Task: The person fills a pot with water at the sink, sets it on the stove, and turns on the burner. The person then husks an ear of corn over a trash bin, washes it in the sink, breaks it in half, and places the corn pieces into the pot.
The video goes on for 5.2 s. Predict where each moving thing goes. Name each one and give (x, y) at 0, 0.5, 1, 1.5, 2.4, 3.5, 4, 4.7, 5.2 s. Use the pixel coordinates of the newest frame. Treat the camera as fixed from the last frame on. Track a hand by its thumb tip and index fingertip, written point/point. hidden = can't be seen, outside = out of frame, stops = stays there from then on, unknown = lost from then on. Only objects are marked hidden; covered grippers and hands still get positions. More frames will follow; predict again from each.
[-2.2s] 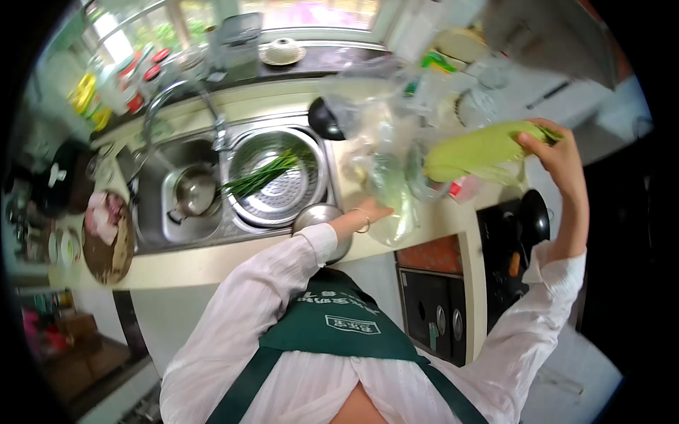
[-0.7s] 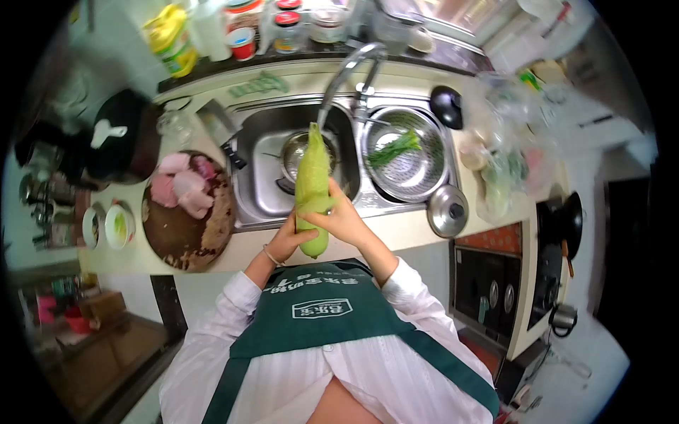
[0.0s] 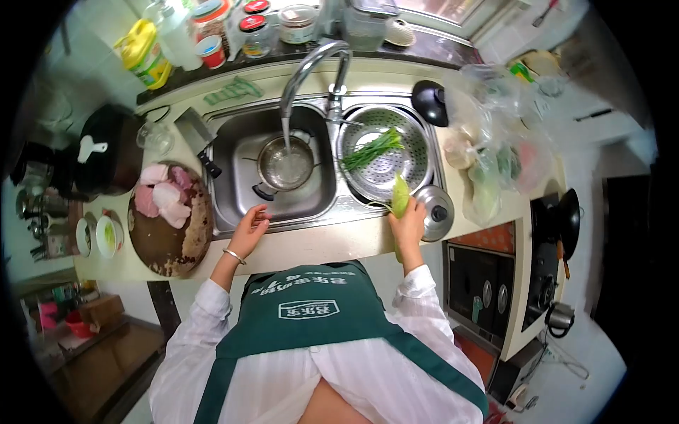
ear of corn: (400, 207) (399, 223) stops
left hand: (267, 223)/(266, 208) (242, 214)/(237, 202) (268, 192)/(268, 195) (259, 191)/(257, 189) (324, 233)/(312, 229) outside (302, 242)/(319, 232) (244, 192)/(243, 190) (243, 193)/(244, 191)
right hand: (394, 215)/(409, 199) (395, 192)/(403, 184) (338, 160)/(342, 161) (359, 169)/(361, 171) (372, 187)/(375, 186) (343, 234)/(345, 230) (363, 181)/(363, 179) (362, 126)/(365, 126) (364, 126)/(366, 127)

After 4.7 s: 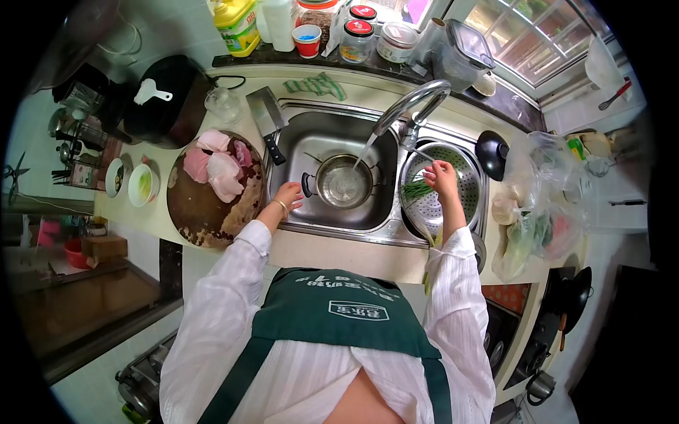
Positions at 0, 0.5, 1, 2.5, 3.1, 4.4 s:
left hand: (301, 187)/(300, 184) (298, 187)/(299, 186) (299, 189)/(299, 187) (301, 187)/(300, 187) (302, 188)/(302, 187) (314, 186)/(315, 184)
right hand: (433, 161)/(434, 162) (433, 161)/(434, 163) (433, 161)/(434, 161) (432, 163)/(433, 160) (433, 164)/(435, 159) (472, 262)/(484, 255)

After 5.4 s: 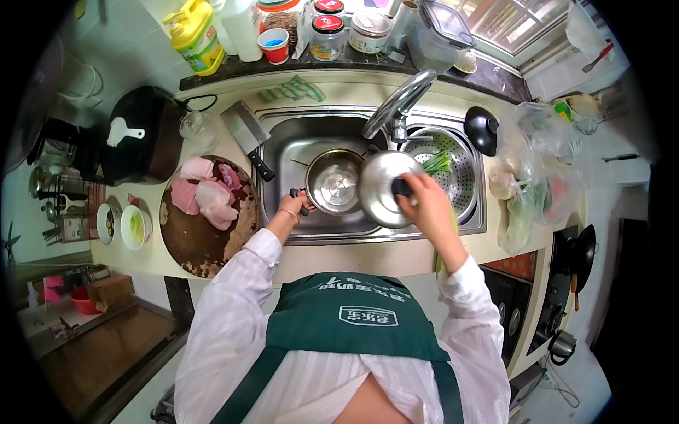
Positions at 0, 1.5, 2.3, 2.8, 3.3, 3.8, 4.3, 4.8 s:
small steel pot with black handles: (337, 182) (441, 270) (533, 360) (568, 352) (568, 331) (565, 326) stops
steel pot lid with black knob: (392, 189) (567, 325) stops
left hand: (308, 201)/(305, 195) (414, 276)/(415, 269) (557, 344)/(554, 347) (595, 335)/(589, 333) (591, 317)/(586, 309) (587, 312)/(584, 304) (587, 314)/(584, 311) (595, 317)/(593, 305)
right hand: (404, 198)/(407, 177) (503, 287)/(502, 285) (540, 378)/(536, 380) (571, 371)/(566, 374) (571, 348)/(568, 350) (569, 342)/(567, 344) stops

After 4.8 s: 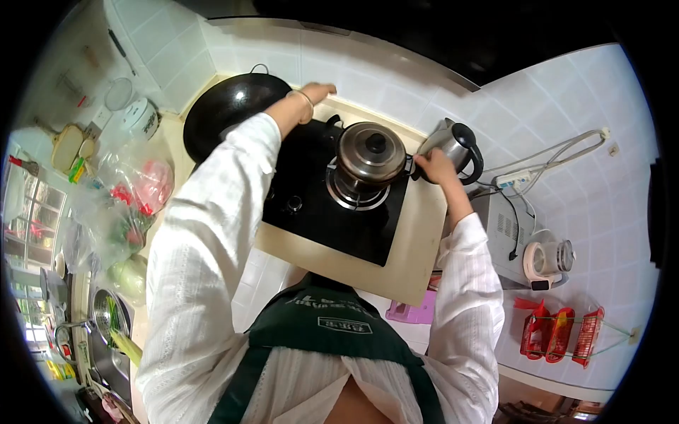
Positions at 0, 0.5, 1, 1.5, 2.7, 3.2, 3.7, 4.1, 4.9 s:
left hand: (342, 89)/(328, 90) (140, 232)/(155, 213) (149, 307)/(153, 297) (151, 305)/(155, 295) (154, 315)/(158, 306) (153, 315)/(157, 306) unknown
right hand: (417, 155)/(429, 161) (287, 199)/(299, 197) (295, 200)/(301, 197) (292, 205)/(294, 205) (291, 204)/(295, 204) (291, 205)/(293, 205) (288, 206)/(292, 205) (291, 201)/(300, 195) (287, 205)/(298, 200)

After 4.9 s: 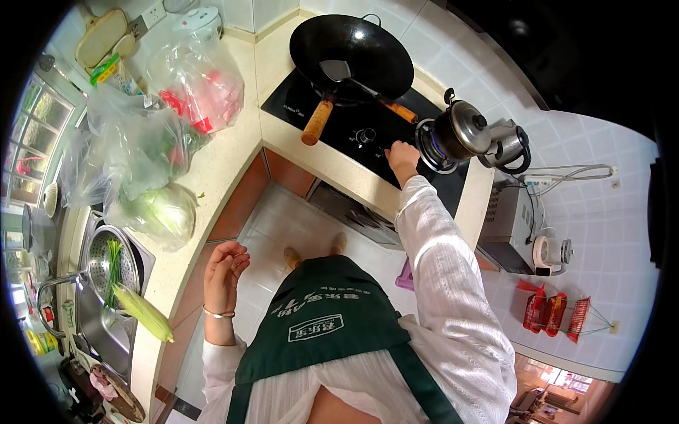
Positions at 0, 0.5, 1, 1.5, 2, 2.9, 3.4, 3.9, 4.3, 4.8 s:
ear of corn: (143, 314) (143, 314) (143, 314) (143, 314) (143, 314) (101, 363) outside outside outside outside
right hand: (387, 152)/(398, 150) (387, 152)/(397, 150) (386, 152)/(402, 148) (322, 187)/(323, 166) (166, 324)/(154, 299) (117, 372)/(106, 357) (137, 415)/(119, 414) outside outside outside

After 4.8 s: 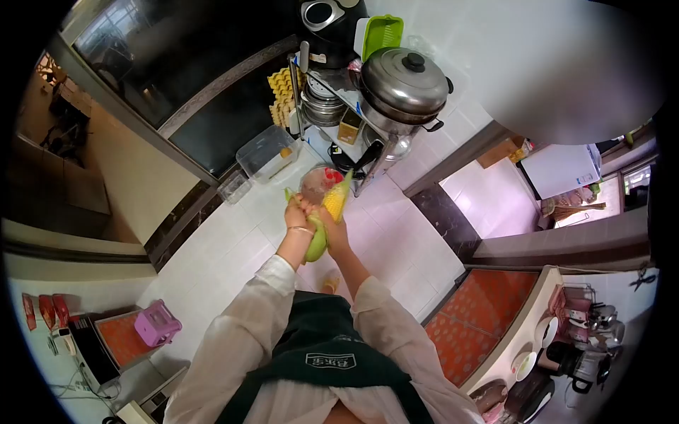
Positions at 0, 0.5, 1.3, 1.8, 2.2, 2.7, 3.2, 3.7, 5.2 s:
ear of corn: (330, 208) (318, 169) (322, 168) (331, 175) (322, 173) (334, 168) (340, 181) (325, 188) (333, 176)
torn green corn husk: hidden (290, 191) (307, 195) (314, 197) (298, 190) (309, 177) (323, 187) hidden hidden
left hand: (293, 196)/(299, 199) (276, 177)/(278, 184) (321, 197)/(317, 181) (317, 204)/(319, 198) (300, 184)/(303, 190) (314, 179)/(313, 179) (331, 189)/(330, 189) (328, 166)/(333, 170) (313, 187)/(314, 180)
right hand: (324, 209)/(322, 204) (323, 161)/(324, 164) (317, 167)/(327, 165) (338, 165)/(327, 166) (335, 163)/(324, 164) (334, 163)/(337, 161) (339, 178)/(342, 176) (320, 184)/(324, 178) (340, 163)/(337, 165)

